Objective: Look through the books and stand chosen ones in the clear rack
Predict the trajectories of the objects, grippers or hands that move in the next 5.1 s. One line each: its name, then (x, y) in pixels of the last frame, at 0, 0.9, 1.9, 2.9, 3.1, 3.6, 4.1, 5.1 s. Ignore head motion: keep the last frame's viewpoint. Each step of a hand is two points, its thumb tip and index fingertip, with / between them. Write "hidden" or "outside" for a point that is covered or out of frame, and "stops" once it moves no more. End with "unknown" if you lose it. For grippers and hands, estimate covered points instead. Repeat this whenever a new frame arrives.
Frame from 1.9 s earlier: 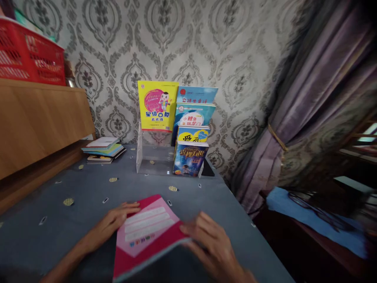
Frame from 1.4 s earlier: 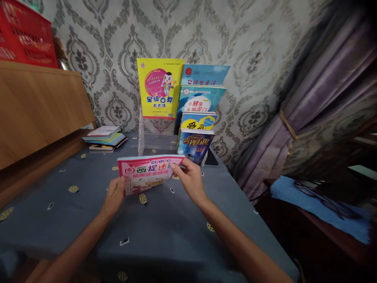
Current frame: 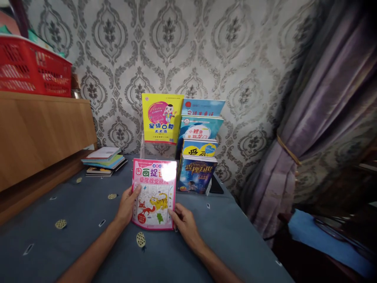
pink picture puzzle book: (154, 194) (152, 207) (163, 236) stops
left hand: (142, 186)/(145, 185) (143, 186)/(145, 187) (150, 207)/(151, 206) (149, 206)/(151, 204) (149, 207)/(151, 204) (156, 208)/(159, 206) (174, 207)/(179, 204) (175, 210)/(183, 207)
right hand: (167, 211)/(168, 215) (171, 208)/(165, 217) (176, 208)/(176, 197) (158, 206)/(153, 199) (167, 210)/(162, 200) (180, 212)/(177, 197) (181, 211)/(179, 196) (184, 217)/(178, 206)

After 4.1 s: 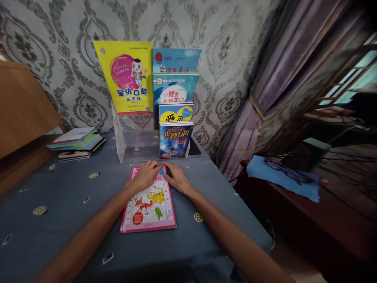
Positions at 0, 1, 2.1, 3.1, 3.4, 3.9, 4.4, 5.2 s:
pink picture puzzle book: (150, 197) (149, 197) (147, 196) (146, 193) (145, 187) stops
left hand: (157, 172)/(162, 169) (158, 174)/(165, 170) (156, 176)/(163, 173) (159, 202)/(169, 199) (158, 197)/(167, 194) (158, 214)/(171, 211) (157, 220)/(167, 213) (113, 230)/(129, 220)
right hand: (164, 174)/(161, 163) (166, 179)/(160, 171) (171, 206)/(162, 204) (169, 221)/(165, 213) (167, 212)/(164, 205) (170, 215)/(166, 213) (169, 215)/(166, 218) (167, 215)/(164, 217)

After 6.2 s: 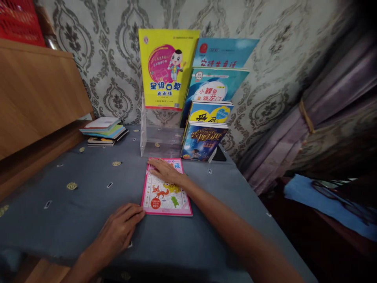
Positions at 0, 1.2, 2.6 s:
pink picture puzzle book: (166, 186) (165, 185) (163, 167)
left hand: (133, 218)/(151, 213) (153, 183)/(154, 169) (142, 163)/(146, 158)
right hand: (149, 172)/(145, 164) (177, 192)/(175, 179) (185, 179)/(181, 180)

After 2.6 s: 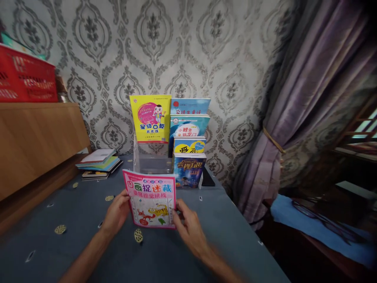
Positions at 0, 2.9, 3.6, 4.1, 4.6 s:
pink picture puzzle book: (151, 200) (149, 130) (149, 136) stops
left hand: (132, 198)/(136, 192) (135, 136)/(137, 130) (136, 141)/(136, 139) stops
right hand: (171, 211)/(168, 212) (164, 137)/(163, 137) (160, 142)/(164, 128) (161, 151)/(160, 137) (160, 151)/(157, 139)

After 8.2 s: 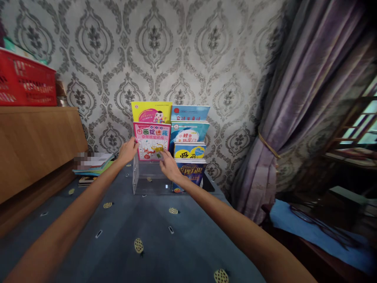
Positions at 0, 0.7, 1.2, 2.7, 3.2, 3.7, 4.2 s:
left hand: (137, 144)/(137, 143) (132, 153)/(134, 152) (103, 170)/(101, 164) (102, 164)/(97, 164) (101, 165)/(99, 164) (95, 166)/(96, 165) (98, 171)/(99, 165)
right hand: (161, 161)/(157, 150) (162, 173)/(157, 163) (154, 218)/(148, 209) (155, 219)/(148, 213) stops

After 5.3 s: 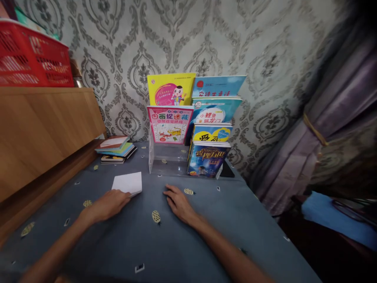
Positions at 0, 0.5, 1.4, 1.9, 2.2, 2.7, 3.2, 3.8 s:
thin white booklet: hidden (155, 209) (170, 207) stops
right hand: (168, 198)/(161, 194) (176, 190)/(169, 185) (181, 191)/(177, 183) (176, 198)/(169, 192) (177, 198)/(173, 193) (181, 198)/(178, 194) stops

